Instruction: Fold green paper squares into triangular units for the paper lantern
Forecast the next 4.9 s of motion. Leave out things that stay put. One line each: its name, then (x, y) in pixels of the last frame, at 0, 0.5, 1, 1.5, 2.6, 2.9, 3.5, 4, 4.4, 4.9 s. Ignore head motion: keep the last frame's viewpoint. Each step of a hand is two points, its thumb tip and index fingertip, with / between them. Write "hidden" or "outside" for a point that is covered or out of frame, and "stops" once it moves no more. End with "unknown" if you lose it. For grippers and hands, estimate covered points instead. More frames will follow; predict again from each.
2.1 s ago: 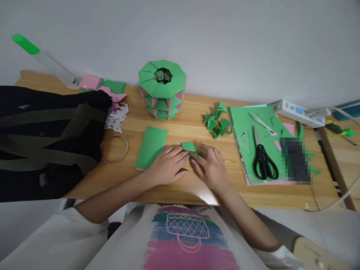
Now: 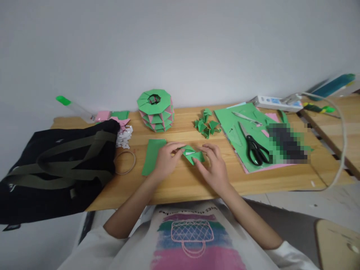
small folded green paper: (192, 154) (198, 125) (185, 104) (183, 107) stops
white tape backing strip: (190, 152) (199, 126) hidden hidden hidden hidden hidden hidden hidden hidden
left hand: (182, 148)/(187, 146) (187, 124)/(192, 109) (183, 111)/(175, 86) (179, 117)/(173, 85) (175, 117)/(172, 83) (175, 117)/(173, 82) (177, 118)/(172, 82) (176, 119)/(176, 83) stops
right hand: (196, 159)/(197, 149) (213, 134)/(215, 125) (193, 111)/(191, 110) (189, 117)/(188, 116) stops

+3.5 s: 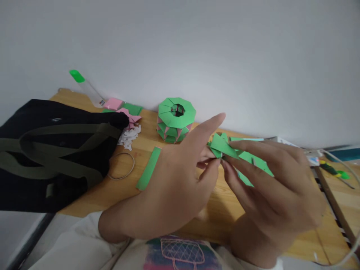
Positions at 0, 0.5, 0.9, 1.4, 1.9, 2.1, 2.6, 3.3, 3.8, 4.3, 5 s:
small folded green paper: (222, 148) (223, 149) (224, 148) (228, 151) (230, 150) (229, 149) (229, 148) (226, 146) (226, 147) (228, 154) (241, 156)
left hand: (214, 159)/(226, 116) (212, 159)/(230, 119) (212, 158)/(231, 119) (216, 160)/(233, 120) (217, 158)/(230, 121) (217, 159)/(234, 121) (217, 157)/(232, 123) (218, 156)/(229, 126) (228, 158)/(229, 127) (227, 162)/(243, 148) (234, 163)/(248, 139)
right hand: (228, 160)/(225, 160) (228, 161)/(225, 163) (231, 162)/(227, 163) (230, 163)/(227, 164) (228, 162)/(229, 162) (227, 162)/(230, 157) (231, 158)/(231, 156) (230, 158)/(234, 159) (233, 160)/(235, 162) (232, 162)/(235, 162) (248, 169)/(254, 167)

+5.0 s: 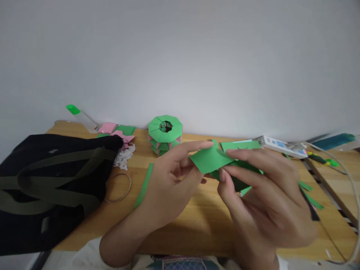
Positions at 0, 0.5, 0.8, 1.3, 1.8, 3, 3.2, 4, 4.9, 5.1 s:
small folded green paper: (214, 161) (215, 159) (212, 157) (112, 124) outside (216, 179) (223, 176) (214, 164) (209, 169) (208, 172)
white tape backing strip: hidden (241, 166) (264, 160) (182, 157) hidden hidden hidden hidden hidden hidden
left hand: (210, 168)/(214, 147) (204, 163)/(211, 139) (199, 160)/(209, 138) (101, 132)/(76, 99) outside (222, 166)/(222, 160) (226, 165)/(225, 160) (213, 166)/(213, 151) (208, 157)/(207, 166) (206, 158)/(203, 171)
right hand: (223, 171)/(222, 169) (251, 165)/(248, 167) (275, 158)/(275, 161) (182, 153)/(183, 158) unknown

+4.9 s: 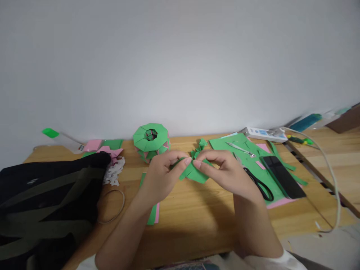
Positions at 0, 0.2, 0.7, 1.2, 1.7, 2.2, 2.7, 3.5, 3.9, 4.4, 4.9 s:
small folded green paper: (193, 170) (193, 174) (195, 163) (191, 157) (192, 160) (197, 165) (195, 176) (193, 174) (192, 171) (190, 166) (204, 160)
left hand: (190, 159)/(191, 168) (189, 160)/(189, 173) (192, 163)/(191, 164) (189, 160)/(188, 162) (186, 162)/(187, 165) (188, 166)/(195, 166) (196, 168)/(201, 176) (192, 164)/(193, 177) (190, 159)/(186, 175) (200, 171)/(196, 175) (212, 169)/(204, 166)
right hand: (193, 163)/(194, 172) (193, 166)/(194, 175) (198, 160)/(198, 167) (199, 160)/(199, 156) (199, 162)/(198, 160) (205, 159)/(201, 154) (203, 161)/(196, 163) (195, 162)/(196, 166) (192, 157)/(194, 163) (196, 160)/(197, 165) (206, 164)/(208, 172)

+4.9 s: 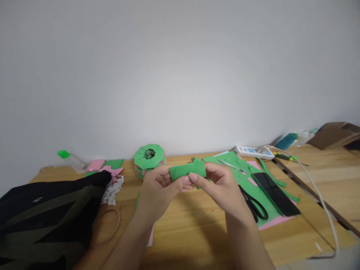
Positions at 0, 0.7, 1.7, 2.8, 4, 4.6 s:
small folded green paper: (188, 171) (182, 167) (184, 172) (186, 178) (185, 173) (180, 171)
left hand: (193, 178)/(189, 177) (171, 163)/(179, 171) (181, 171)/(183, 167) (182, 172)/(183, 183) (181, 173)/(183, 174) (178, 174)/(181, 174)
right hand: (189, 174)/(192, 181) (194, 169)/(183, 167) (186, 170)/(186, 171) (188, 167)/(186, 175) (190, 178)/(187, 171) (187, 178)/(176, 166)

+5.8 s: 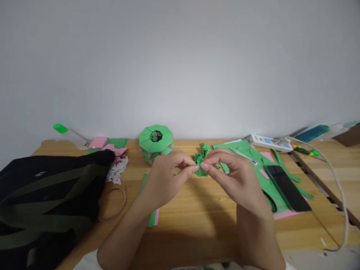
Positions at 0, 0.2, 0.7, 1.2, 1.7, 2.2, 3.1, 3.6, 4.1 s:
small folded green paper: (201, 169) (202, 165) (204, 160) (202, 159) (208, 175) (211, 170) stops
left hand: (196, 166)/(197, 173) (199, 162)/(195, 167) (203, 164)/(202, 166) (198, 163)/(198, 167) (205, 173)/(206, 180) (214, 177)/(210, 179) (221, 177)/(211, 182) (219, 178)/(214, 180) (207, 173)/(208, 172)
right hand: (202, 165)/(203, 171) (206, 159)/(205, 166) (217, 151)/(210, 153) (216, 159)/(213, 152) (213, 179)/(213, 171) (218, 180)/(220, 159) (213, 173)/(212, 163) (212, 171)/(210, 167) (231, 163)/(222, 145)

